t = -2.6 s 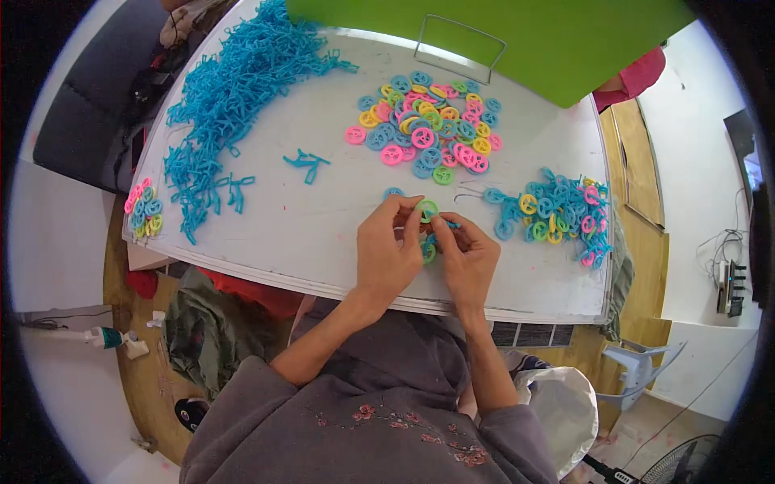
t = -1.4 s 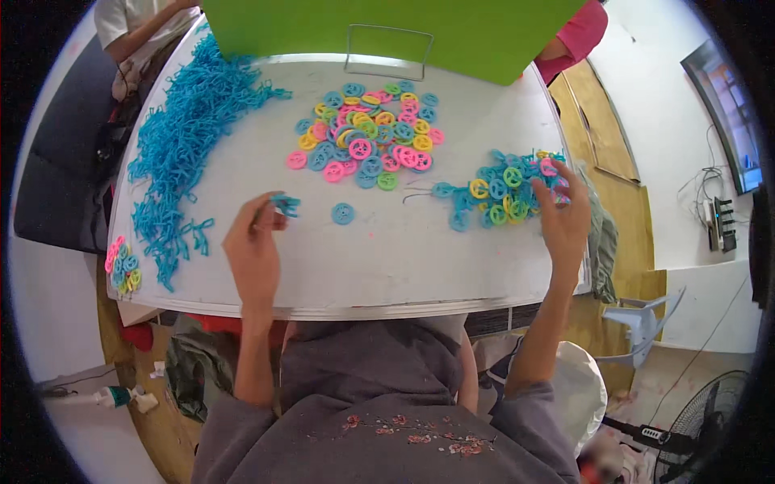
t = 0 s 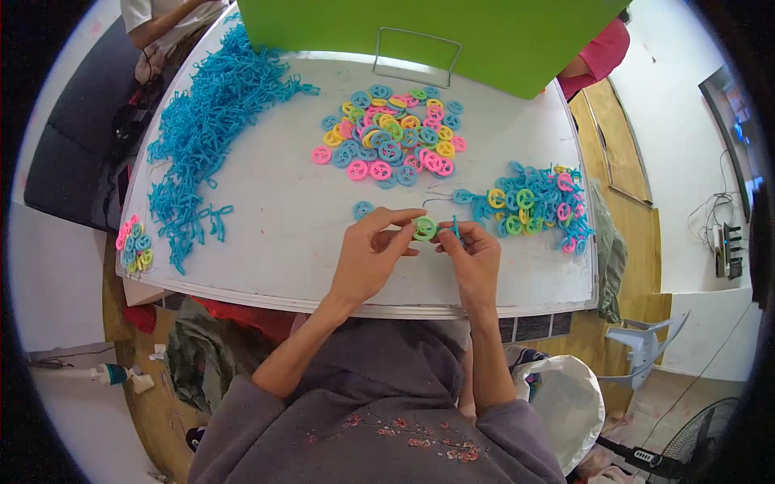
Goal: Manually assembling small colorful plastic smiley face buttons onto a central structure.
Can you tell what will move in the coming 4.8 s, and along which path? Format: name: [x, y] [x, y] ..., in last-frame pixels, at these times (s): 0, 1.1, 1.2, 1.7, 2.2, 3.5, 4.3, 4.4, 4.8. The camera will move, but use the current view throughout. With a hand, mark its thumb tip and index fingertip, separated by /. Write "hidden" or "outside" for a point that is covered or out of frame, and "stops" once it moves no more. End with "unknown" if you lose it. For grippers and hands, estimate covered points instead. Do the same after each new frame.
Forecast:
blue plastic bicycle frame: [451, 230] [432, 234] [432, 235] [428, 235] [414, 264] [443, 225] [433, 236] stops
green plastic wheel: [424, 227] [415, 228] [415, 227] [410, 227] [413, 241] hidden hidden [425, 257] [424, 257]
green plastic wheel: hidden hidden hidden hidden hidden [397, 184] [408, 236] stops
left hand: [410, 226]/[421, 212] [404, 228]/[417, 211] [405, 227]/[417, 211] [402, 227]/[409, 213] [410, 231]/[418, 229] [388, 180]/[387, 173] [388, 233]/[402, 225] [388, 231]/[406, 220] [385, 229]/[404, 217]
right hand: [441, 232]/[440, 226] [430, 236]/[435, 223] [429, 234]/[434, 226] [429, 234]/[429, 227] [427, 263]/[421, 238] [437, 232]/[441, 222] [423, 245]/[424, 238] [421, 243]/[422, 237] [421, 237]/[417, 232]

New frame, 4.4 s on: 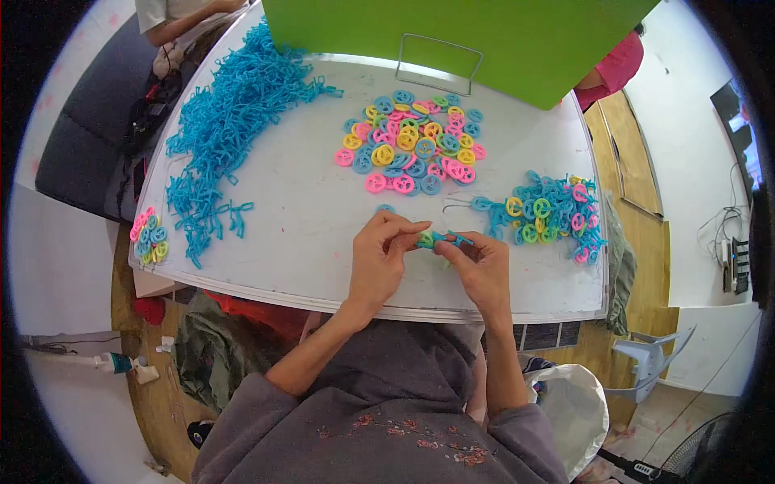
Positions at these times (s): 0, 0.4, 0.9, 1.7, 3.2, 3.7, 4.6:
blue plastic bicycle frame: [451, 240] [447, 239] [448, 244] [458, 232] [543, 252] stops
green plastic wheel: [444, 261] [444, 262] [447, 246] [452, 220] [544, 239] stops
blue plastic bicycle frame: [236, 215] [236, 215] [236, 215] [236, 215] [418, 250] [427, 254] [444, 250]
left hand: [409, 235]/[427, 225] [406, 233]/[425, 221] [412, 236]/[426, 230] [433, 259]/[443, 243] [404, 230]/[416, 227] [408, 232]/[416, 223] [383, 220]/[384, 200]
right hand: [440, 247]/[442, 242] [441, 242]/[437, 237] [443, 249]/[448, 241] [450, 243]/[458, 218] [430, 264]/[432, 232] [422, 270]/[432, 247] [436, 252]/[441, 245]

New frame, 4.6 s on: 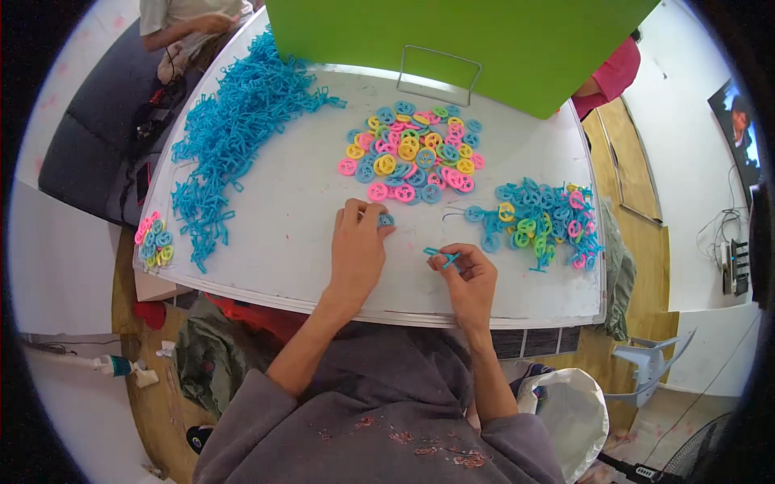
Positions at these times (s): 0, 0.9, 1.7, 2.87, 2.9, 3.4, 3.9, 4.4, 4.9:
blue plastic bicycle frame: [443, 257] [441, 250] [429, 259] [433, 256] [431, 257] [433, 249] [424, 255] [428, 258] [435, 245]
blue plastic wheel: [384, 221] [417, 245] [407, 248] [409, 245] [407, 247] [414, 240] [412, 240] [416, 237] [421, 241]
left hand: [384, 228]/[385, 209] [418, 246]/[424, 237] [403, 243]/[416, 240] [403, 242]/[413, 239] [403, 242]/[413, 238] [404, 238]/[417, 230] [406, 237]/[413, 223] [411, 237]/[416, 227] [407, 238]/[416, 232]
right hand: [436, 259]/[440, 251] [434, 253]/[438, 240] [425, 260]/[425, 251] [423, 258]/[423, 250] [423, 258]/[423, 250] [428, 248]/[428, 240] [422, 249]/[428, 242] [429, 243]/[430, 241] [429, 249]/[433, 235]

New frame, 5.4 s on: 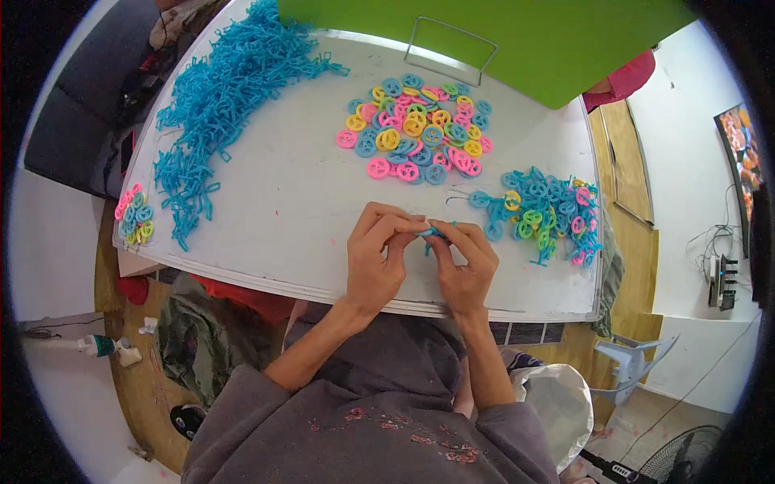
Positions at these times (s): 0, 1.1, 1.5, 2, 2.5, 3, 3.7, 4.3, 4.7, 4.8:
blue plastic bicycle frame: [431, 236] [425, 214] [480, 207] [479, 204] [452, 230] [448, 232] [442, 229] stops
blue plastic wheel: hidden [416, 232] [470, 220] [468, 231] hidden hidden [441, 251] [430, 247] stops
left hand: [406, 230]/[420, 227] [409, 227]/[409, 216] [432, 173]/[438, 155] [431, 215]/[437, 199] [430, 214]/[428, 207] [418, 210]/[415, 209] [403, 213]/[419, 206] [403, 206]/[413, 203] stops
right hand: [432, 238]/[437, 221] [437, 255]/[437, 225] [478, 222]/[488, 215] [477, 216]/[483, 200] [461, 237]/[460, 221] [455, 238]/[450, 222] [441, 235]/[443, 227] [435, 228]/[433, 222] stops

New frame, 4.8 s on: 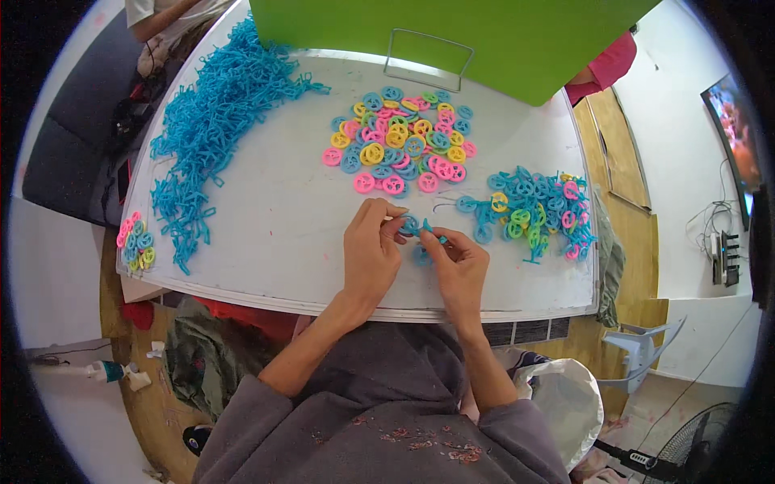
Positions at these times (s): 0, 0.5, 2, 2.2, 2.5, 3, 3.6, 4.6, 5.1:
blue plastic wheel: [423, 254] [455, 256] hidden hidden hidden hidden hidden hidden hidden
blue plastic wheel: [409, 225] [426, 237] hidden hidden hidden hidden hidden hidden hidden
blue plastic bicycle frame: hidden hidden [284, 192] [332, 231] [379, 234] [414, 250] [447, 225] [431, 238] [424, 233]
pink plastic wheel: [392, 184] [392, 184] [392, 184] [392, 184] [392, 184] [392, 184] [418, 196] [411, 231] [401, 217]
left hand: [392, 220]/[400, 216] [408, 239]/[418, 230] [287, 204]/[281, 195] [325, 200]/[342, 210] [366, 207]/[374, 217] [397, 219]/[399, 209] [401, 205]/[413, 191] [406, 224]/[418, 217] [396, 221]/[400, 209]
right hand: [425, 236]/[427, 231] [450, 244]/[445, 231] [564, 258]/[572, 251] [407, 263]/[420, 222] [379, 256]/[375, 220] [430, 236]/[415, 229] [449, 223]/[452, 212] [421, 241]/[429, 231] [419, 235]/[425, 225]

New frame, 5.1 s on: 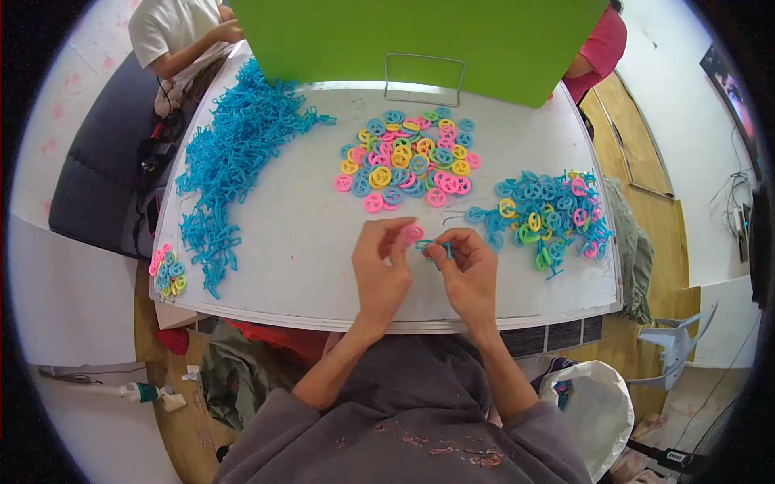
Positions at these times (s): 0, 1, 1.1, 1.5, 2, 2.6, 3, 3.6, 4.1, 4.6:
blue plastic bicycle frame: [436, 247] [439, 250] [444, 248] [432, 248] [446, 258] [430, 253] [431, 247] [448, 255] [439, 251] [430, 250]
pink plastic wheel: [413, 234] [423, 243] [426, 241] [416, 236] [426, 247] [413, 238] [415, 240] [392, 203] stops
pink plastic wheel: [374, 202] [374, 202] [374, 202] [374, 202] [374, 202] [374, 202] [374, 202] [367, 202] [362, 218] [398, 243]
left hand: [408, 237]/[412, 226] [412, 238]/[420, 231] [415, 237]/[422, 229] [409, 233]/[412, 224] [418, 243]/[422, 234] [407, 237]/[412, 224] [405, 235]/[414, 227] [386, 215]/[388, 200] [365, 226]/[363, 210] [393, 246]/[396, 235]
right hand: [431, 249]/[436, 239] [437, 248]/[440, 238] [437, 249]/[440, 237] [434, 246]/[434, 234] [439, 243]/[440, 234] [424, 243]/[424, 241] [429, 247]/[430, 235] [451, 257]/[449, 244] [439, 255]/[443, 242] [424, 258]/[429, 245]

